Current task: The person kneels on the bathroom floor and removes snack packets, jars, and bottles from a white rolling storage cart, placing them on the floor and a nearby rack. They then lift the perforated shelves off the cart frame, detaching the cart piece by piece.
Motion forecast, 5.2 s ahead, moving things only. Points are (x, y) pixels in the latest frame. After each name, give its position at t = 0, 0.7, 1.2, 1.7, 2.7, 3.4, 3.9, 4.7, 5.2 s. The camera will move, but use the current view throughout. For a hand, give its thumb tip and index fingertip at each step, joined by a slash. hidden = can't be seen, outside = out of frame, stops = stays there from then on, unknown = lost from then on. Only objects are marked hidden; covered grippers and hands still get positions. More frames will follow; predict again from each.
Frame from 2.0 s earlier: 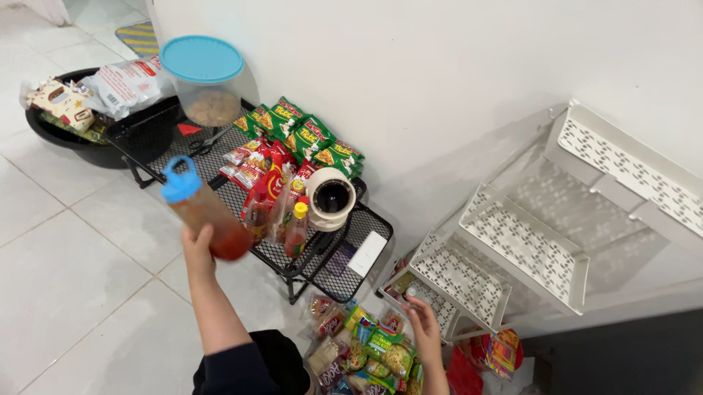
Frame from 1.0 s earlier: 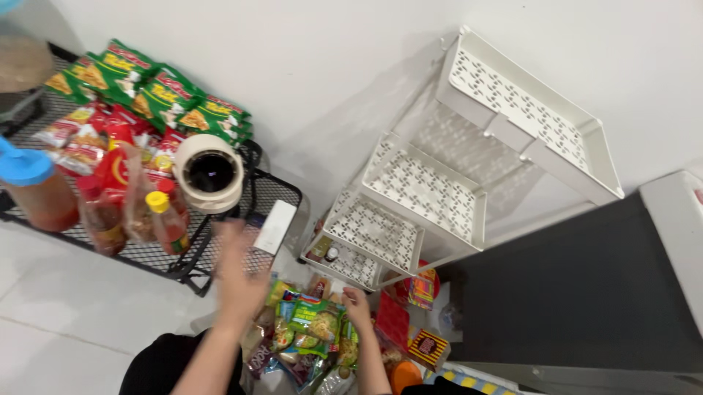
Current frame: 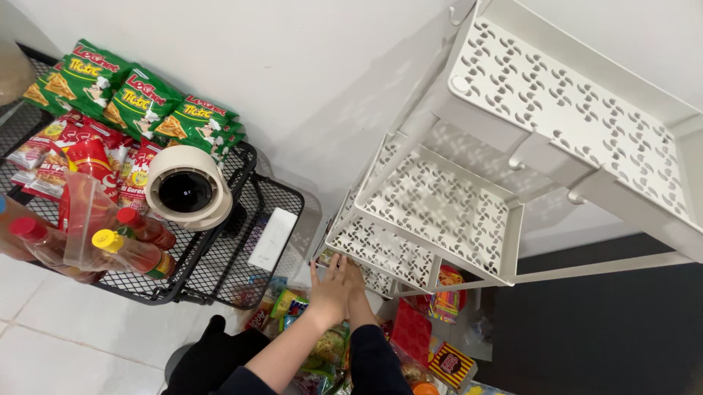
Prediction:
small bottle with white cap: hidden (354, 305) (237, 257) (176, 246) stops
gold rectangular tin: (324, 257) (324, 257) (324, 257) (324, 257) hidden (395, 320) (475, 296) (462, 283) (465, 279)
left hand: (342, 313)/(346, 277) (339, 339)/(347, 307) (225, 276)/(213, 250) (218, 291)/(216, 284) (327, 306)/(336, 281) (329, 333)/(344, 300) (349, 331)/(364, 307) (334, 319)/(347, 300) (342, 320)/(347, 297)
right hand: (338, 270)/(344, 258) (354, 301)/(358, 287) (225, 273)/(230, 248) (195, 267)/(204, 245) (322, 260)/(332, 249) (392, 339)/(410, 338) (471, 303)/(499, 301) (471, 297)/(483, 279) (351, 286)/(362, 266)

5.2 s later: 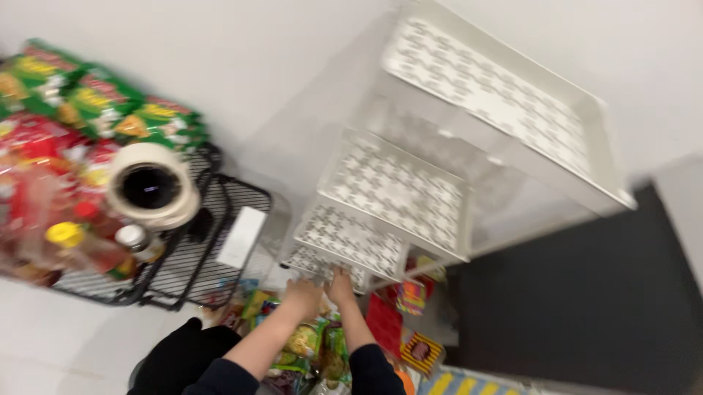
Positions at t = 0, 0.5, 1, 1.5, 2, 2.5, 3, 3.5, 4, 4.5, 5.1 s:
round can with silver lid: (302, 227) (302, 227) (302, 230) (305, 276) (284, 267) (261, 258) (264, 300) stops
left hand: (315, 311)/(318, 289) (305, 286)/(305, 268) (291, 300)/(297, 271) (266, 278)/(264, 256) (263, 279)/(263, 254) (270, 294)/(266, 271) (353, 320)/(354, 329) (345, 357)/(374, 343) (346, 361)/(360, 353) (323, 343)/(333, 321) (340, 356)/(350, 340)
right hand: (321, 279)/(332, 260) (295, 252)/(310, 236) (291, 251)/(309, 239) (289, 279)/(314, 257) (251, 269)/(259, 250) (256, 265)/(260, 254) (372, 345)/(377, 329) (367, 360)/(371, 339) (371, 361)/(386, 331) (343, 353)/(348, 329) (340, 371)/(345, 337)

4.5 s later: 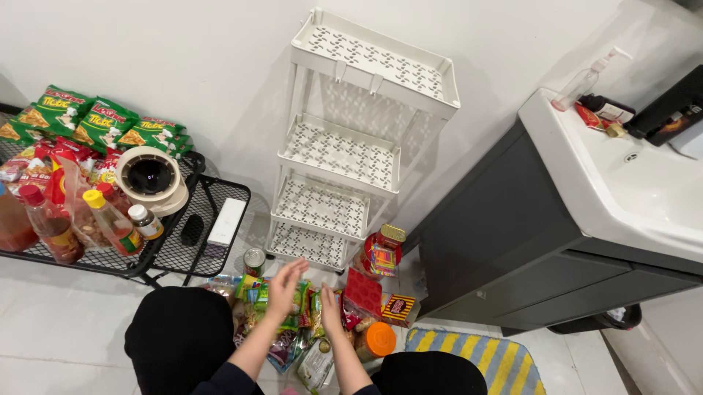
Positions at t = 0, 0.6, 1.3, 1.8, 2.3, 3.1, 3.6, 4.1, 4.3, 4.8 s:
white rolling storage cart: (342, 155) (342, 155) (341, 153) (344, 152) (365, 106) outside (179, 14) outside outside outside
left hand: (298, 264)/(306, 253) (316, 281)/(326, 277) (290, 180)/(271, 160) (280, 179)/(284, 171) (277, 150)/(279, 138) (184, 8)/outside unknown
right hand: (320, 284)/(324, 273) (317, 292)/(320, 272) (382, 208)/(395, 193) (383, 207)/(385, 200) (421, 179)/(426, 182) (449, 57)/(452, 40) outside outside outside (31, 255)/(16, 246)

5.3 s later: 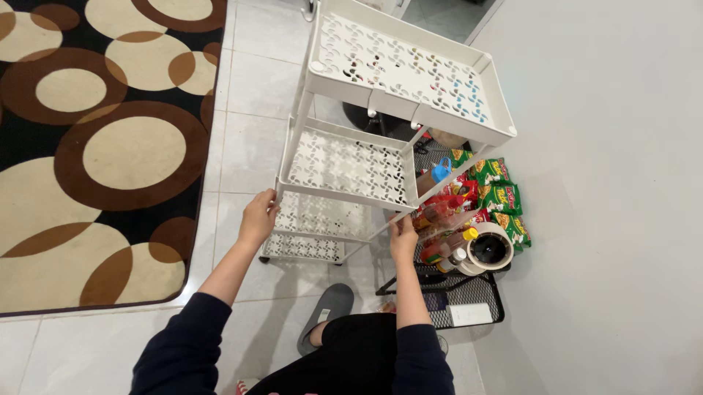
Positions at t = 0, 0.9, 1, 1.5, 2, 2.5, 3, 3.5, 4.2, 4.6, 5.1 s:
white rolling storage cart: (349, 165) (352, 173) (351, 171) (348, 170) (359, 164) (362, 156) (338, 153) (311, 154) (319, 164) (309, 144) (310, 123)
left hand: (277, 208)/(275, 198) (279, 212)/(277, 204) (276, 211)/(276, 206) (274, 210)/(275, 207) (286, 199)/(287, 198) (294, 182)/(293, 182) (270, 187)/(268, 185) (253, 195)/(238, 176) (257, 191)/(239, 159) (249, 159)/(253, 151) (256, 121)/(233, 92)
right hand: (393, 222)/(395, 215) (405, 226)/(413, 221) (402, 225)/(411, 219) (400, 220)/(408, 215) (407, 211)/(413, 211) (407, 200)/(413, 196) (389, 197)/(397, 192) (368, 197)/(379, 182) (385, 204)/(396, 182) (368, 168)/(373, 153) (372, 143)/(394, 124)

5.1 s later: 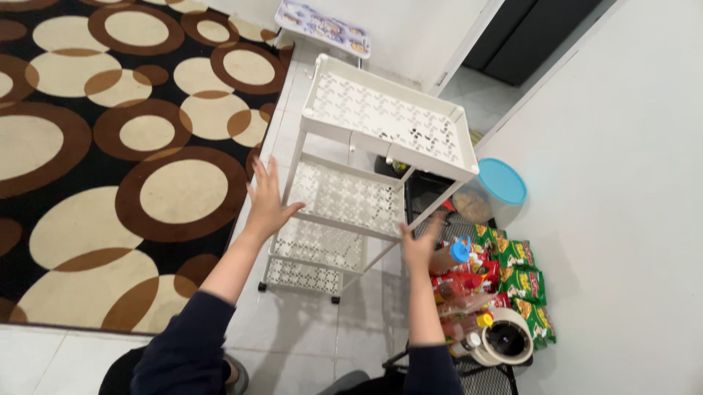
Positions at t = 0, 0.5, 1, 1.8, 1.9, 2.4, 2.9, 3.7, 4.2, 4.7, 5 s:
left hand: (298, 191)/(284, 164) (356, 148)/(365, 124) (339, 151)/(340, 108) (302, 102)/(299, 137) (303, 101)/(302, 136) (297, 121)/(301, 146) (298, 128)/(313, 138) (300, 124)/(313, 137) (299, 121)/(309, 135) (301, 117)/(304, 139) (300, 115)/(304, 141)
right hand: (404, 220)/(427, 204) (381, 157)/(392, 130) (388, 166)/(413, 131) (481, 162)/(457, 191) (481, 161)/(458, 190) (481, 175)/(453, 194) (477, 182)/(453, 194) (474, 177)/(449, 190) stops

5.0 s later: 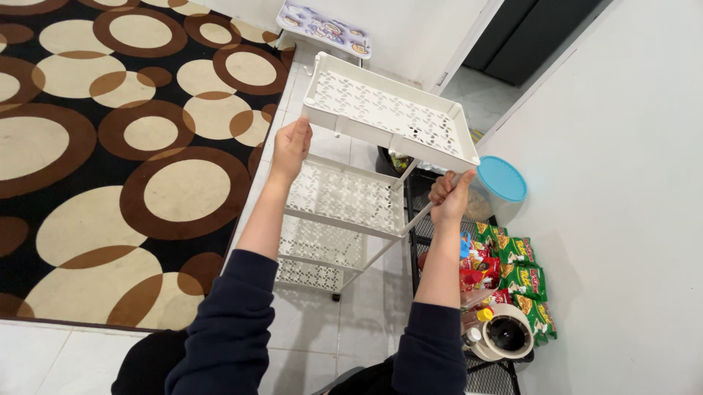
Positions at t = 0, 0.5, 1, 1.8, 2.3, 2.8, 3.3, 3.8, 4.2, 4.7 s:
white rolling storage cart: (345, 196) (342, 199) (345, 197) (344, 193) (344, 193) (344, 199) (346, 208) stops
left hand: (301, 118)/(305, 143) (303, 121)/(305, 146) (303, 119)/(305, 144) (279, 90)/(313, 110) (288, 104)/(298, 107) (305, 70)/(321, 68) (317, 81)/(328, 91) (320, 100)/(321, 95) (317, 93)/(325, 94) (307, 94)/(307, 91)
right hand: (476, 173)/(449, 186) (483, 179)/(457, 190) (481, 175)/(455, 185) (491, 170)/(465, 161) (486, 170)/(476, 158) (467, 153)/(455, 139) (462, 155)/(448, 138) (463, 158)/(446, 140) (469, 160)/(448, 142) (487, 160)/(458, 147)

